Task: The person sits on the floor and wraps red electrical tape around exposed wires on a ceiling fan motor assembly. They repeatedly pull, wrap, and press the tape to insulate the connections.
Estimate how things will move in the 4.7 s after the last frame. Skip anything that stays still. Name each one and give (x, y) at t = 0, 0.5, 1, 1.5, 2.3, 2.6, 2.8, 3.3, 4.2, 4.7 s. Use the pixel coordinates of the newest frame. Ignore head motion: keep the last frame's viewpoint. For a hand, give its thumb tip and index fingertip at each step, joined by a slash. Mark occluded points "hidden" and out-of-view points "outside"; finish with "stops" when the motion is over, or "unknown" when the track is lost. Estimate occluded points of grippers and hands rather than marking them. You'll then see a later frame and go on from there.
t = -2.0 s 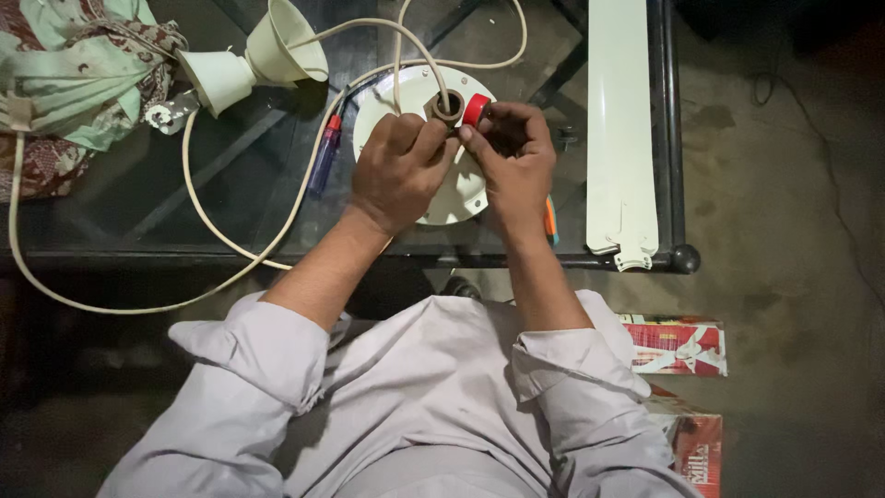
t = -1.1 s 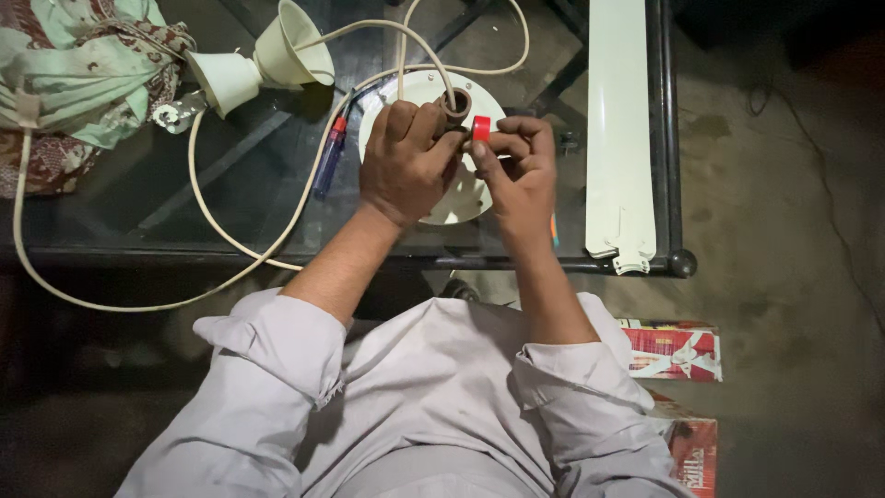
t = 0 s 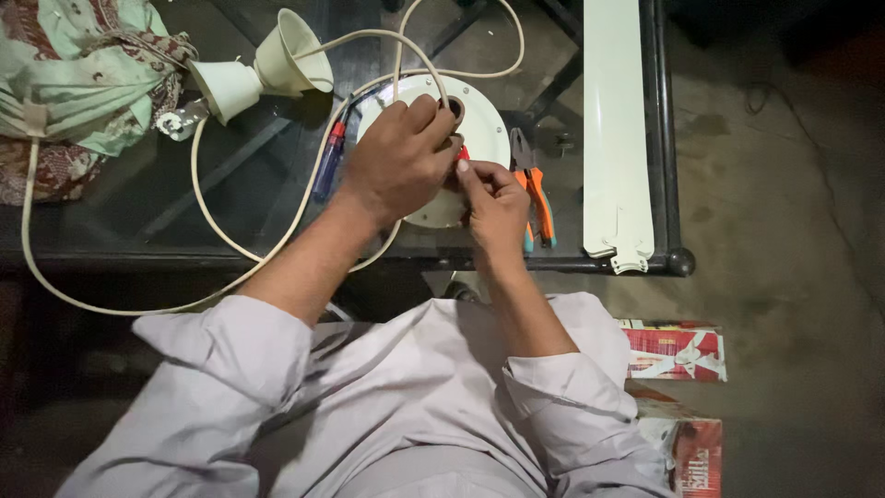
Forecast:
red electrical tape roll: (462, 155) hidden hidden hidden hidden hidden hidden hidden (485, 152) (530, 160)
left hand: (449, 157)/(443, 145) (478, 154)/(466, 144) (465, 159)/(468, 150) (477, 147)/(469, 132) (471, 144)/(474, 135) (484, 148)/(477, 138) (483, 146)/(478, 132) (474, 142)/(467, 134) (490, 140)/(473, 128) (488, 115)/(477, 100)
right hand: (462, 164)/(458, 165) (465, 177)/(467, 170) (470, 174)/(467, 169) (477, 155)/(463, 165) (481, 158)/(470, 167) (479, 157)/(468, 165) (479, 156)/(468, 167) (480, 150)/(469, 166) (488, 160)/(478, 168) (525, 168)/(521, 175)

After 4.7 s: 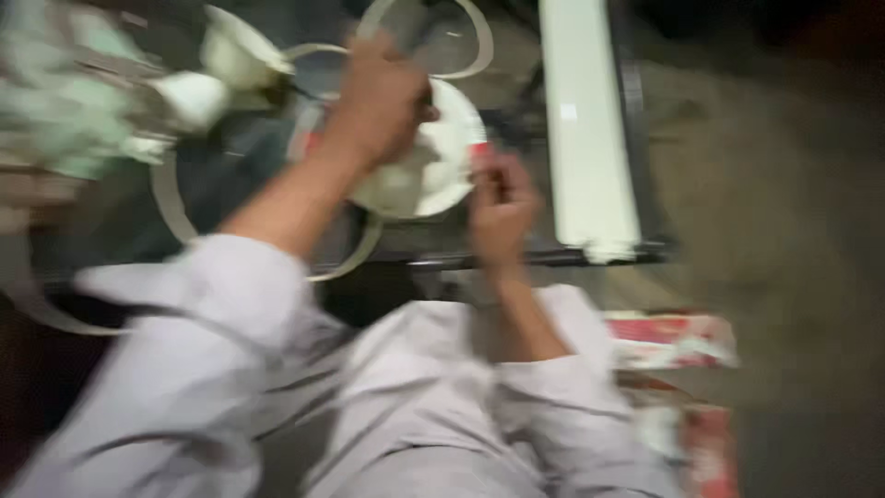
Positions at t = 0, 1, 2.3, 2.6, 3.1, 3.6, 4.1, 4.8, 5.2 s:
red electrical tape roll: (480, 154) (518, 142) stops
left hand: (438, 112)/(425, 98) (421, 119)/(425, 123) (418, 172)/(428, 125) (405, 187)/(382, 134) (399, 177)/(380, 137) (400, 169)/(393, 157) (398, 171)/(391, 157) (381, 158)/(367, 118) (400, 163)/(394, 160)
right hand: (475, 163)/(473, 170) (512, 147)/(514, 147) (432, 133)/(431, 120) (428, 134)/(430, 128) (431, 136)/(428, 130) (435, 135)/(433, 124) (437, 137)/(438, 117) (434, 145)/(437, 107) (434, 135)/(437, 119)

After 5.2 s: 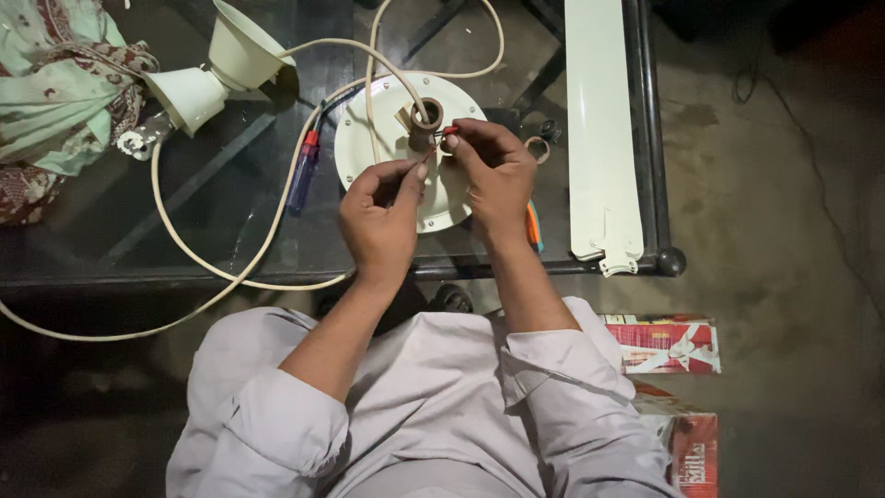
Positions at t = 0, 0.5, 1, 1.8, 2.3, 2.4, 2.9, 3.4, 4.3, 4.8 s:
red electrical tape roll: (536, 149) (536, 149) (536, 149) (530, 150) (509, 143) (482, 165) (466, 176) (455, 180) (456, 183) (471, 178)
left hand: (420, 168)/(413, 164) (425, 166)/(415, 158) (431, 164)/(419, 158) (424, 166)/(411, 162) (468, 199)/(462, 181) (472, 202)/(461, 174) (453, 192)/(449, 176) (438, 191)/(434, 174) (438, 184)/(420, 166) (422, 170)/(399, 168)
right hand: (454, 140)/(458, 123) (449, 151)/(451, 117) (447, 156)/(451, 116) (536, 162)/(538, 149) (514, 171)/(515, 158) (494, 195)/(495, 182) (468, 203)/(466, 187) (455, 202)/(465, 190) (448, 206)/(455, 199) (455, 198)/(473, 197)

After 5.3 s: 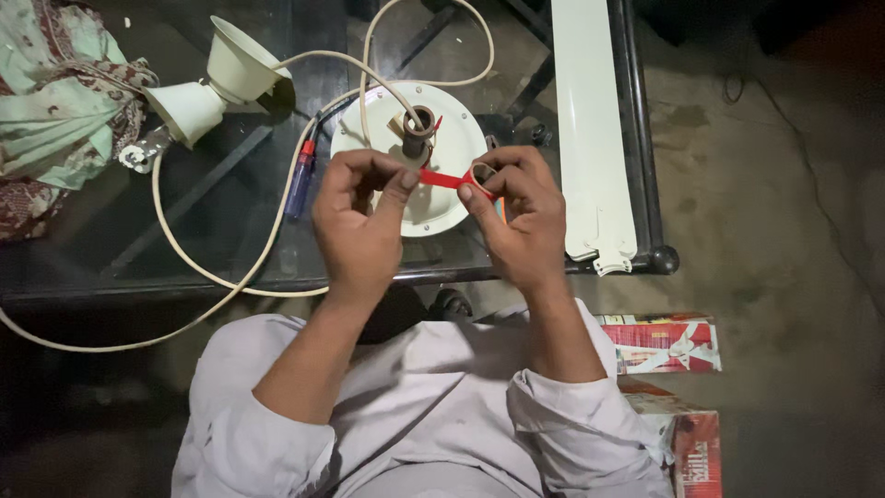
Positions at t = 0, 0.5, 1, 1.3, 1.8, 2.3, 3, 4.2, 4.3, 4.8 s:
red electrical tape roll: (480, 181) (478, 194) (473, 190) (471, 196) (427, 206) (370, 358) (526, 161) (249, 207) stops
strip of red tape: (440, 178) (449, 187) (430, 182) (426, 182) (404, 185) (287, 139) (346, 143) (406, 162) (441, 180) (455, 198)
left hand: (413, 175)/(392, 166) (428, 172)/(412, 166) (456, 196)/(411, 166) (450, 188)/(407, 161) (417, 188)/(392, 170) (322, 104)/(284, 97) (384, 148)/(329, 120) (388, 160)/(375, 135) (423, 174)/(412, 153) (436, 189)/(432, 185)
right hand: (466, 189)/(479, 202) (468, 206)/(475, 211) (462, 208)/(470, 201) (452, 216)/(455, 208) (427, 214)/(428, 218) (339, 349)/(380, 359) (526, 177)/(525, 176) (465, 196)/(475, 176) (464, 201)/(473, 178) (471, 203)/(478, 199)

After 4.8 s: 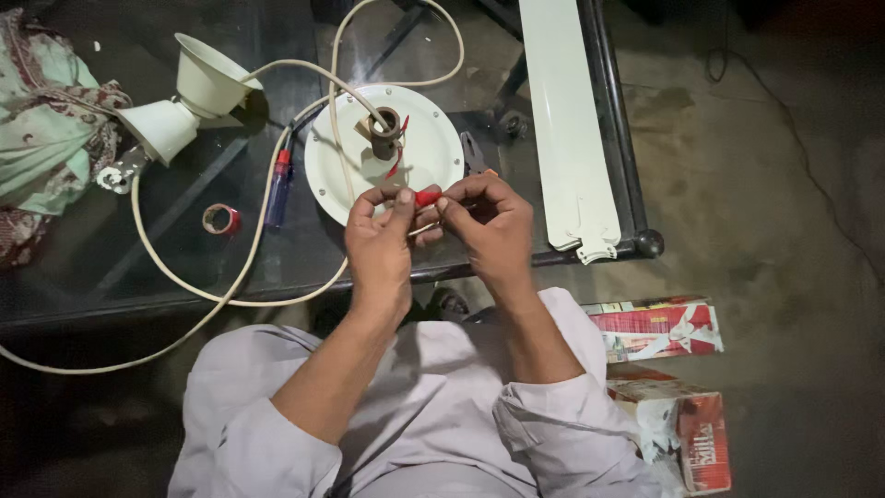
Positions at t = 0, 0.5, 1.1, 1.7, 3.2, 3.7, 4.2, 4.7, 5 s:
strip of red tape: (427, 198) (427, 196) (432, 166) (424, 146) (413, 137) (406, 139) (405, 155) stops
left hand: (407, 190)/(403, 187) (405, 190)/(399, 187) (385, 182)/(374, 176) (410, 172)/(395, 162) (399, 167)/(405, 176) (399, 169)/(407, 173) (402, 172)/(404, 177) (401, 170)/(403, 165) (403, 180)/(403, 174)
right hand: (444, 203)/(451, 197) (446, 198)/(453, 193) (451, 175)/(461, 163) (430, 146)/(450, 135) (411, 145)/(431, 122) (407, 146)/(426, 142) (419, 161)/(411, 149) (410, 158)/(403, 147) (413, 153)/(412, 148)

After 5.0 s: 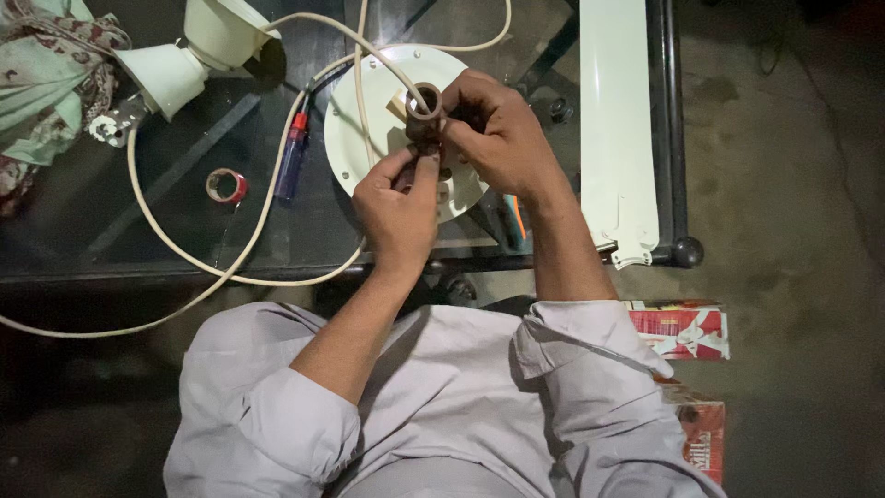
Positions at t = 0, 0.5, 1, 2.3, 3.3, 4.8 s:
left hand: (431, 155)/(431, 148) (438, 159)/(433, 148) (428, 169)/(428, 156) (416, 148)/(390, 106) (411, 141)/(394, 106) (413, 150)/(407, 130)
right hand: (445, 126)/(444, 119) (436, 130)/(434, 115) (437, 136)/(435, 127) (449, 151)/(435, 113) (429, 134)/(425, 123) (423, 156)/(427, 137)

